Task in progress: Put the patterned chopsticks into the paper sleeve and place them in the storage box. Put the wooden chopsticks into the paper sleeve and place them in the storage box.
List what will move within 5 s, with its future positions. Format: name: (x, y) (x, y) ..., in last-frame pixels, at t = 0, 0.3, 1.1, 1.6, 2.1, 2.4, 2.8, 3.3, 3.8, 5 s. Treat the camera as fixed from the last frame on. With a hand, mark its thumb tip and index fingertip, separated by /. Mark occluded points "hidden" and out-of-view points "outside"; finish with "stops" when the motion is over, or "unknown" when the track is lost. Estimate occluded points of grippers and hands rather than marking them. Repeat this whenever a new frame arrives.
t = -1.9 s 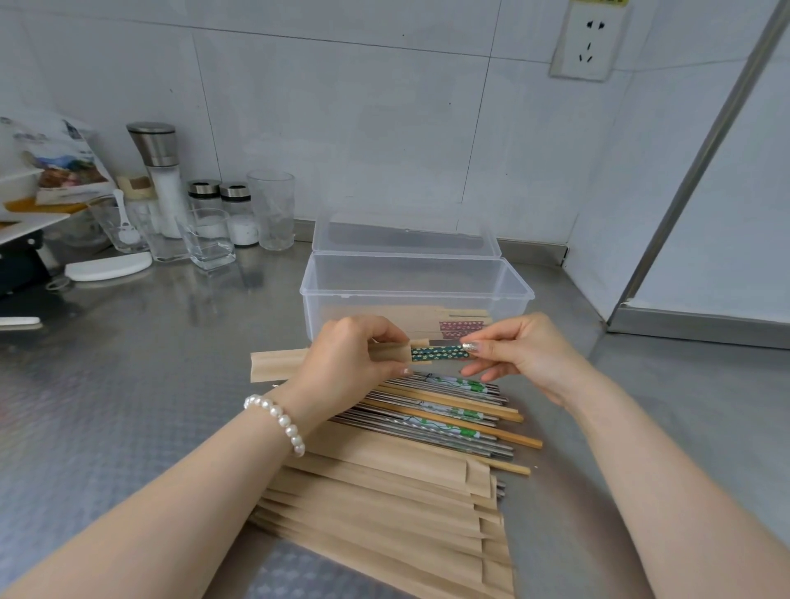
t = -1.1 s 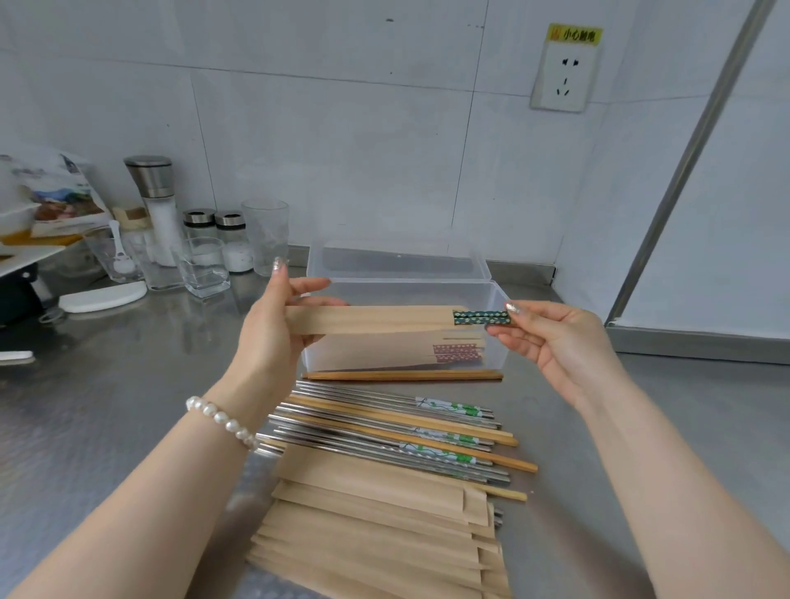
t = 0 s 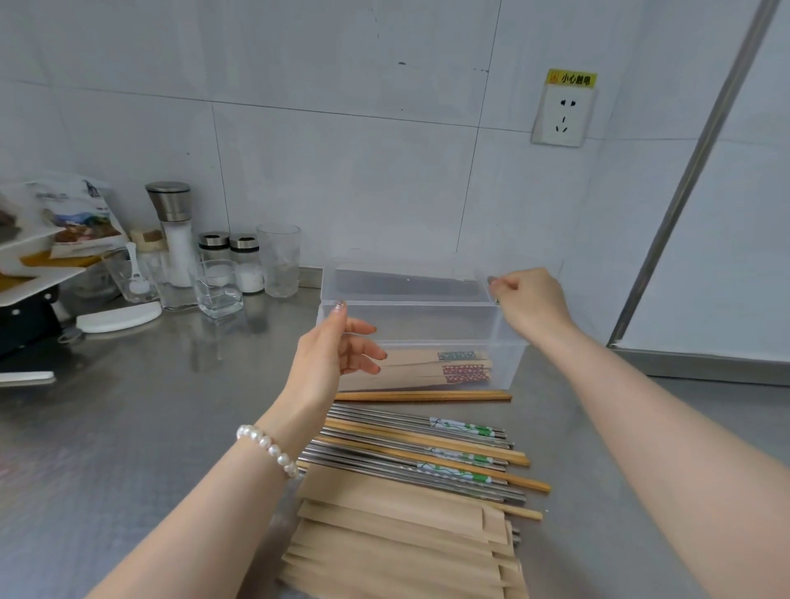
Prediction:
brown paper sleeve: (404, 501) (404, 501) (408, 504) (406, 461) (399, 438) (394, 435) (372, 416) (372, 418) (373, 420) (365, 416)
light wooden chopstick: (432, 493) (432, 493) (432, 493) (432, 493) (432, 493) (432, 493) (432, 493) (432, 493) (417, 480) (437, 431)
brown wooden chopstick: (426, 461) (426, 461) (426, 461) (426, 461) (426, 461) (426, 461) (426, 461) (441, 442) hidden (429, 447)
pile of metal chopsticks: (407, 448) (407, 448) (407, 448) (407, 448) (407, 448) (407, 448) (407, 448) (426, 460) stops
left hand: (340, 305)/(375, 333) (439, 428)/(427, 423) (456, 524)/(453, 497) (457, 458)/(453, 449) (464, 466)/(470, 421) (459, 449)/(464, 411) (433, 425)/(436, 394) (432, 429)/(437, 400) (437, 434)/(440, 400) (426, 422)/(430, 392)
right hand: (496, 276)/(508, 310) (468, 372)/(464, 375) (496, 483)/(501, 472) (470, 463)/(478, 472) (472, 439)/(475, 449) (457, 425)/(476, 437) (496, 496)/(510, 460) (482, 446)/(496, 440) (483, 473)/(487, 465) (524, 385)/(527, 383)

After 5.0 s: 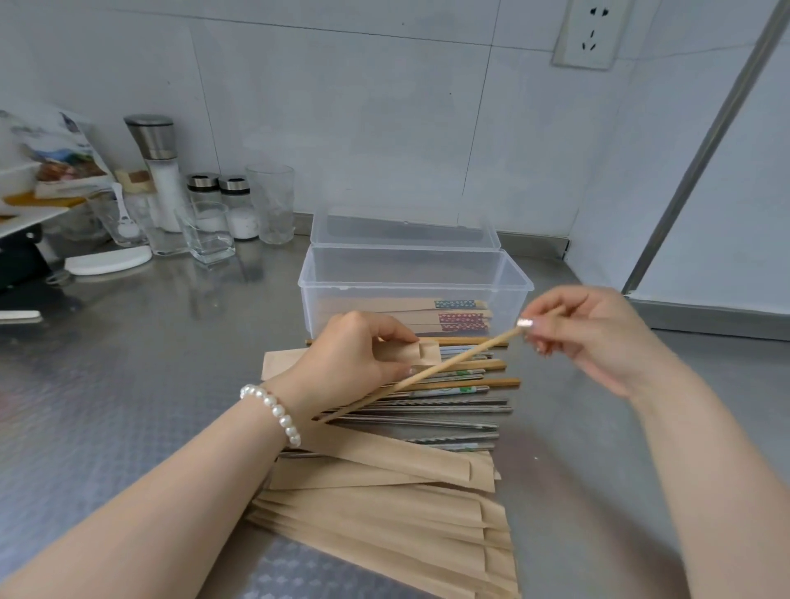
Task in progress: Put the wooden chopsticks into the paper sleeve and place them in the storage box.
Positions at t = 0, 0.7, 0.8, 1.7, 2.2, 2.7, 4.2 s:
light wooden chopstick: (422, 374) (531, 324) (513, 326) (462, 341) (452, 334) (455, 348) (451, 344)
light wooden chopstick: hidden hidden hidden (431, 372) (431, 372) (431, 376) (536, 318)
left hand: (414, 367)/(420, 336) (415, 368)/(416, 330) (415, 368)/(416, 329) (416, 364)/(415, 323) (405, 356)/(407, 316) (413, 366)/(412, 327) (410, 365)/(411, 329)
right hand: (520, 329)/(523, 326) (659, 273)/(632, 296) (621, 274)/(605, 295) (496, 309)/(477, 334) (492, 366)/(500, 367) (493, 386)/(489, 378) (683, 281)/(658, 300)

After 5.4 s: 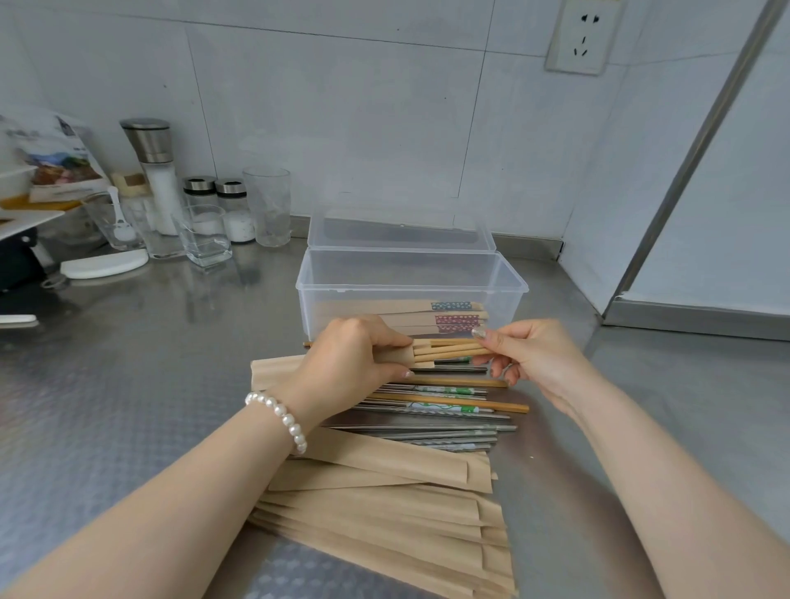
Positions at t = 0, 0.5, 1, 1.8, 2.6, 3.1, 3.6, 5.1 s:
brown paper sleeve: (342, 364) (377, 351) (385, 331) (393, 281) (390, 310) stops
light wooden chopstick: (448, 356) (490, 332) (494, 325) (469, 256) (458, 311) stops
light wooden chopstick: (448, 348) (491, 326) (495, 319) (468, 252) (458, 309) stops
brown wooden chopstick: (407, 398) (407, 398) (407, 398) (407, 398) (407, 398) (429, 399) (387, 372) (376, 355)
brown wooden chopstick: (413, 380) (413, 380) (413, 380) (413, 380) (413, 380) (413, 380) (394, 378) (383, 359)
pair of brown wooden chopsticks: (410, 341) (410, 341) (410, 341) (410, 341) (410, 341) (410, 341) (410, 341) (431, 352)
left hand: (410, 368)/(411, 332) (357, 263)/(368, 302) (298, 237)/(361, 278) (280, 232)/(343, 267) (415, 363)/(407, 357) (422, 403)/(411, 389) (429, 380)/(429, 368) (412, 350)/(391, 357)
right hand: (472, 333)/(473, 347) (515, 303)/(511, 321) (521, 297)/(513, 317) (496, 228)/(493, 241) (471, 264)/(469, 286) (515, 419)/(518, 402) (498, 370)/(505, 380) (484, 357)/(480, 352)

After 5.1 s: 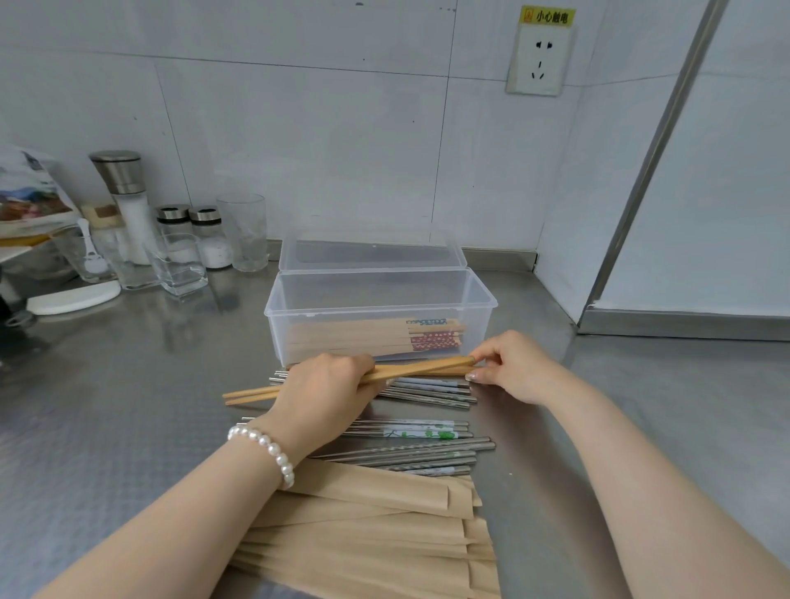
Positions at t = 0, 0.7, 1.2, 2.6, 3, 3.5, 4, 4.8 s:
brown wooden chopstick: (352, 378) (349, 373) (369, 340) (528, 292) (526, 311) (532, 304) (520, 297) (521, 299)
brown wooden chopstick: (358, 383) (355, 378) (365, 353) (498, 300) (494, 317) (499, 311) (498, 303) (487, 304)
pair of brown wooden chopsticks: (407, 372) (399, 374) (396, 357) (513, 302) (511, 309) (519, 305) (535, 296) (520, 304)
left hand: (389, 371)/(367, 379) (404, 384)/(379, 356) (353, 353)/(361, 357) (550, 253)/(547, 243) (541, 261)/(547, 245) (555, 184)/(556, 196) (544, 156)/(541, 156) (560, 177)/(541, 165)
right hand: (462, 373)/(458, 369) (464, 376)/(480, 378) (475, 356)/(477, 378) (456, 328)/(491, 352) (468, 310)/(490, 349) (471, 302)/(497, 344) (497, 290)/(494, 339) (526, 277)/(481, 332)

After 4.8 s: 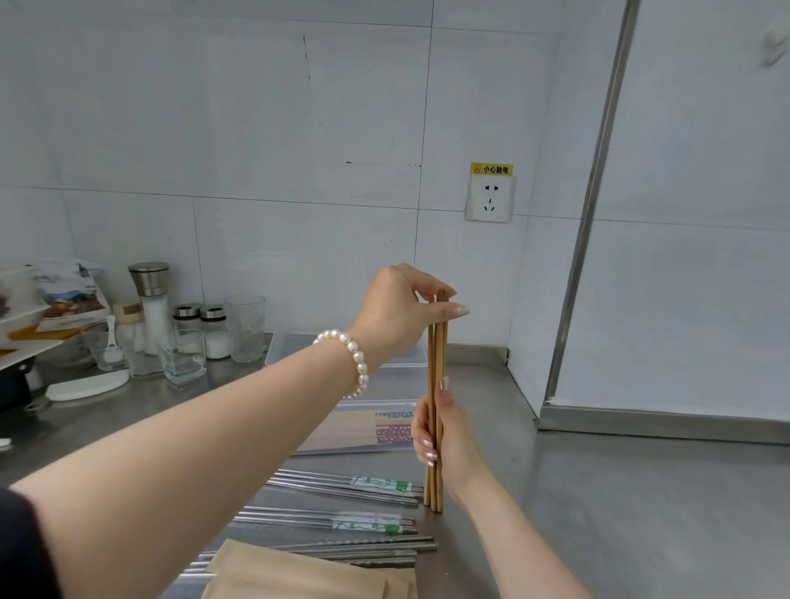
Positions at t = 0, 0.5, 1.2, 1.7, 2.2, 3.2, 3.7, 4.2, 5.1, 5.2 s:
brown wooden chopstick: (438, 401) (426, 398) (421, 401) (380, 392) (321, 384) (349, 408) (359, 417) (376, 446) (368, 481) (371, 478)
brown wooden chopstick: (433, 401) (438, 398) (422, 402) (378, 398) (318, 389) (343, 411) (353, 421) (369, 450) (360, 486) (373, 487)
pair of brown wooden chopsticks: (438, 405) (441, 402) (421, 407) (439, 390) (341, 480) (300, 464) stops
pile of metal chopsticks: (321, 520) (321, 520) (321, 520) (321, 520) (321, 520) (245, 505) (248, 503) (267, 491) stops
left hand: (469, 304)/(457, 294) (407, 293)/(399, 293) (413, 311)/(410, 299) (306, 305)/(305, 298) (217, 353)/(219, 348) (248, 385)/(251, 383) (256, 389)/(259, 386) (278, 410)/(278, 408) (329, 530)/(333, 487) (326, 569)/(347, 509)
right hand: (438, 383)/(419, 427) (447, 376)/(431, 426) (426, 385)/(417, 427) (445, 386)/(442, 405) (357, 474)/(343, 443) (349, 532)/(364, 519) (362, 517)/(367, 502) (480, 411)/(472, 407) (391, 500)/(399, 488) (393, 490)/(400, 481)

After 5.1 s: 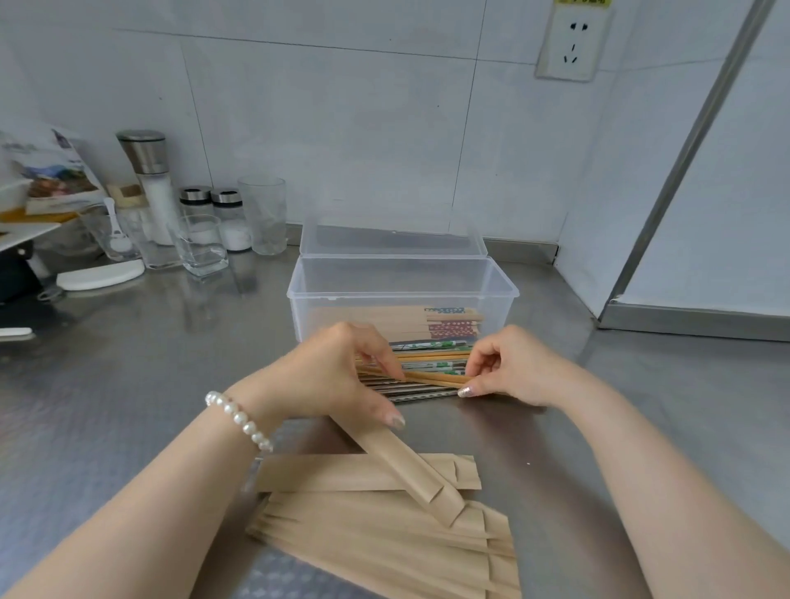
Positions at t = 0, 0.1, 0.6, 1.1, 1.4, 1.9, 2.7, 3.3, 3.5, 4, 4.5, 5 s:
brown wooden chopstick: (432, 375) (435, 373) (436, 338) (429, 305) (433, 307) (460, 295) (463, 340) (443, 341) (437, 342) (432, 351) (437, 344) (428, 326)
brown paper sleeve: (395, 453) (396, 454) (374, 438) (374, 379) (374, 373) (338, 346) (329, 354) (329, 358) (326, 358) (335, 364) (332, 360) (313, 349)
left hand: (408, 424)/(406, 381) (411, 461)/(423, 403) (399, 444)/(397, 426) (399, 364)/(402, 368) (417, 369)/(412, 352) (404, 357)/(401, 325) (394, 356)/(391, 331) (398, 357)/(396, 334) (397, 356)/(393, 336) (403, 360)/(402, 340) (400, 356)/(397, 336) (380, 349)/(376, 325)
right hand: (457, 394)/(467, 383) (458, 385)/(469, 377) (470, 352)/(478, 350) (440, 366)/(445, 372) (443, 367)/(449, 376) (482, 290)/(478, 335) (508, 319)/(532, 341) (471, 332)/(467, 329) (462, 334)/(462, 335) (443, 327)/(436, 318) (450, 299)/(436, 277) (473, 404)/(485, 390)

